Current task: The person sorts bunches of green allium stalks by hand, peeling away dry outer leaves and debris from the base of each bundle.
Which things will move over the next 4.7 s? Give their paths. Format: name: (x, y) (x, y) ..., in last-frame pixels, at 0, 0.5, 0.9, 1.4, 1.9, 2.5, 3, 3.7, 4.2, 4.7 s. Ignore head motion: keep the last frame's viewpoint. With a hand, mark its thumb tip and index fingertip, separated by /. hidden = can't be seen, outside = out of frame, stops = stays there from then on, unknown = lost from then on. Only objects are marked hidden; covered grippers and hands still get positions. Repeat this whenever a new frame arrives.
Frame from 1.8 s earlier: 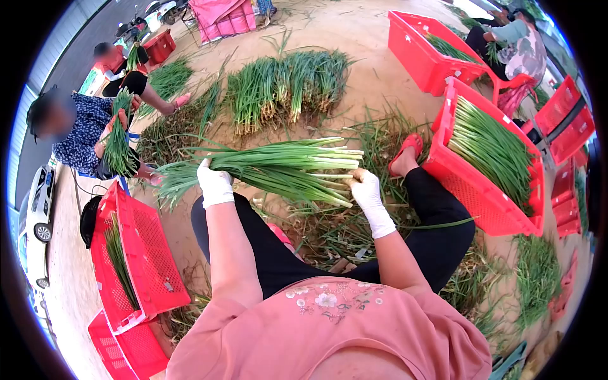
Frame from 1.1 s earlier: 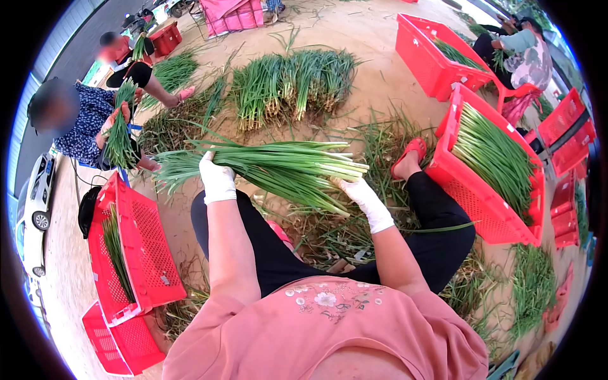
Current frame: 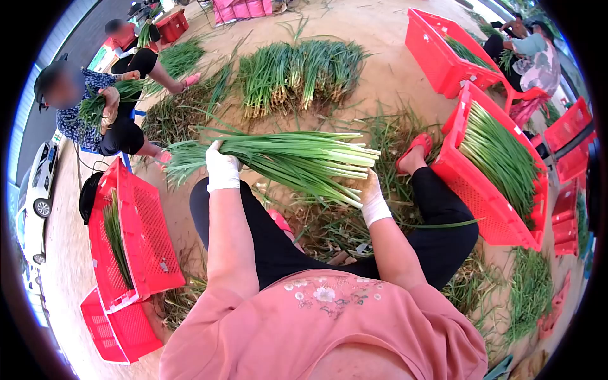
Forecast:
bunch of green onions: (277, 159) (279, 161) (276, 156) (264, 156) (267, 155) (258, 152) (235, 130) (357, 115) (387, 176) (373, 166)
left hand: (222, 141)/(228, 138) (221, 140)/(228, 138) (219, 142)/(221, 136) (197, 146)/(204, 142) (205, 144)/(211, 139) (214, 144)/(213, 135) (258, 126)/(250, 124) (379, 117)/(373, 110) (348, 97)/(341, 97) (362, 230)/(329, 185)
right hand: (362, 164)/(350, 161) (339, 161)/(335, 160) (343, 173)/(341, 171) (354, 156)/(349, 155) (359, 162)/(357, 161) (352, 181)/(355, 180) (290, 156)/(290, 155) (344, 147)/(346, 130) (429, 153)/(410, 133) (398, 136)/(377, 122)

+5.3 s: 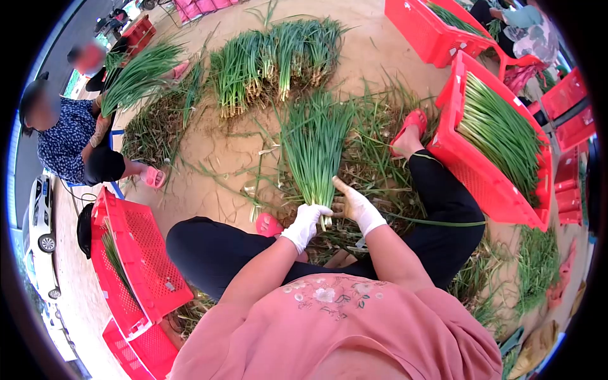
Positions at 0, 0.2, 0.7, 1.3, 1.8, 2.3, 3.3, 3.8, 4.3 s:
left hand: (331, 213)/(329, 207) (330, 210)/(331, 207) (324, 207)/(329, 202) (317, 206)/(321, 205) (320, 207)/(325, 204) (318, 202)/(324, 202) (323, 210)/(326, 206) (322, 205)/(327, 204) (305, 220)/(307, 209)
right hand: (337, 179)/(337, 188) (330, 197)/(330, 194) (329, 198)/(325, 201) (331, 171)/(330, 171) (337, 176)/(336, 179) (367, 205)/(357, 210) (344, 169)/(349, 170) (327, 207)/(326, 210) (351, 151)/(352, 151)

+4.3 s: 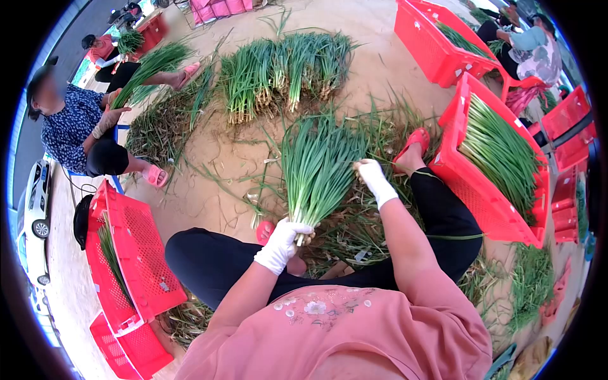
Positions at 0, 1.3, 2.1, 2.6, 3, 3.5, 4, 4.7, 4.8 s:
bunch of green onions: (317, 176) (263, 162) (233, 158) (265, 78) (305, 139) (313, 164) (316, 166) stops
left hand: (309, 229)/(311, 218) (217, 271)/(212, 239) (186, 276)/(180, 236) (235, 193)/(252, 163) (293, 190)/(299, 182) (308, 210)/(316, 204) (312, 219)/(313, 205) (312, 216)/(319, 212) (311, 215)/(318, 212)
right hand: (357, 165)/(357, 166) (367, 148)/(370, 148) (351, 175)/(353, 173) (299, 183)/(302, 134) (328, 194)/(321, 202) (347, 250)/(344, 247) (335, 187)/(338, 184) (340, 188)/(343, 186) (346, 188)/(350, 186)

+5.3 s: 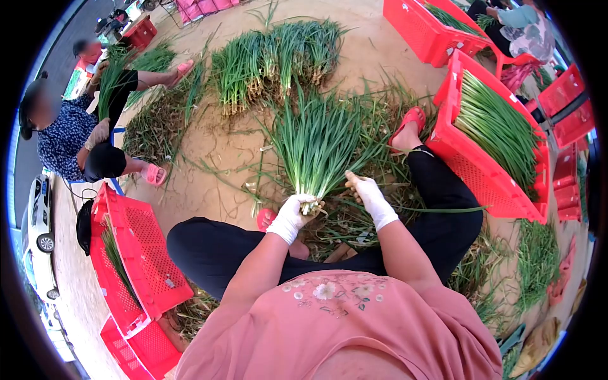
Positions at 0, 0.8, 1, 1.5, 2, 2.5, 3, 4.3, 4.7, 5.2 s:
bunch of green onions: (314, 152) (316, 153) (316, 152) (316, 153) (317, 150) (341, 151) (342, 156) (335, 156) stops
left hand: (312, 199)/(317, 195) (317, 203)/(320, 199) (317, 203)/(320, 200) (317, 203)/(318, 199) (323, 212)/(318, 196) (336, 212)/(324, 194) (333, 207)/(337, 209) (332, 209)/(336, 203) (334, 211)/(337, 205) (317, 191)/(333, 196)
right hand: (349, 172)/(348, 186) (358, 174)/(359, 179) (350, 193)/(354, 190) (335, 213)/(335, 221) (328, 178)/(330, 174) (327, 193)/(324, 189) (337, 195)/(331, 196) (336, 181)/(336, 181) (329, 173)/(328, 172) (324, 199)/(332, 200)

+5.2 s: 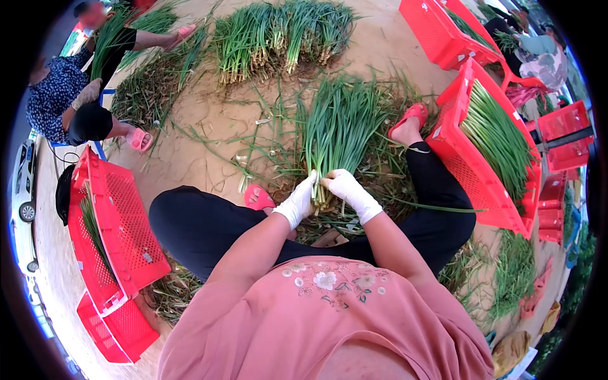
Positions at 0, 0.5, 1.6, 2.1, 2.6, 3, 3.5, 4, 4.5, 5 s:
left hand: (315, 171)/(331, 179) (325, 172)/(334, 180) (330, 177)/(337, 182) (328, 182)/(331, 186) (325, 186)/(327, 186) (323, 186)/(325, 187) (321, 182)/(324, 181) (329, 187)/(335, 183) stops
right hand: (322, 181)/(328, 183) (344, 166)/(340, 170) (337, 180)/(336, 180) (374, 149)/(369, 147) (335, 190)/(343, 191) (342, 182)/(341, 184) (340, 182)/(343, 177) (343, 174)/(341, 177) (346, 181)/(346, 180) (350, 181)/(344, 183)

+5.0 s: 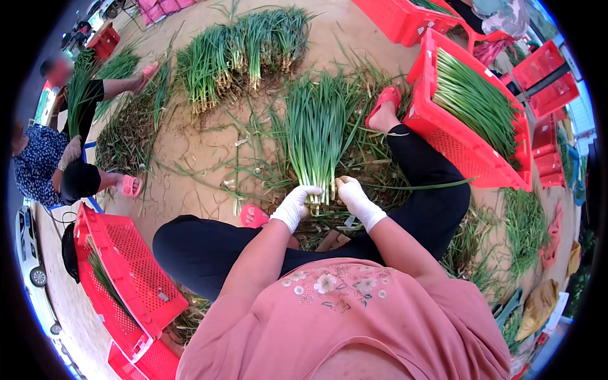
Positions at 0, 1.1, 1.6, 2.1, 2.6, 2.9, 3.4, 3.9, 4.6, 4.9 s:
left hand: (320, 191)/(324, 185) (320, 186)/(325, 183) (321, 186)/(322, 183) (319, 183)/(322, 180) (318, 180)/(322, 179) (317, 179)/(325, 180) (315, 179)/(325, 180) (316, 181)/(324, 181) (320, 178)/(325, 177) (314, 175)/(319, 173)
right hand: (336, 181)/(331, 184) (330, 180)/(331, 186) (324, 194)/(331, 194) (327, 186)/(329, 185) (324, 190)/(328, 186) (318, 193)/(325, 191) (324, 181)/(324, 186) (325, 177)/(322, 180) (335, 184)/(334, 187) (336, 226)/(341, 222)

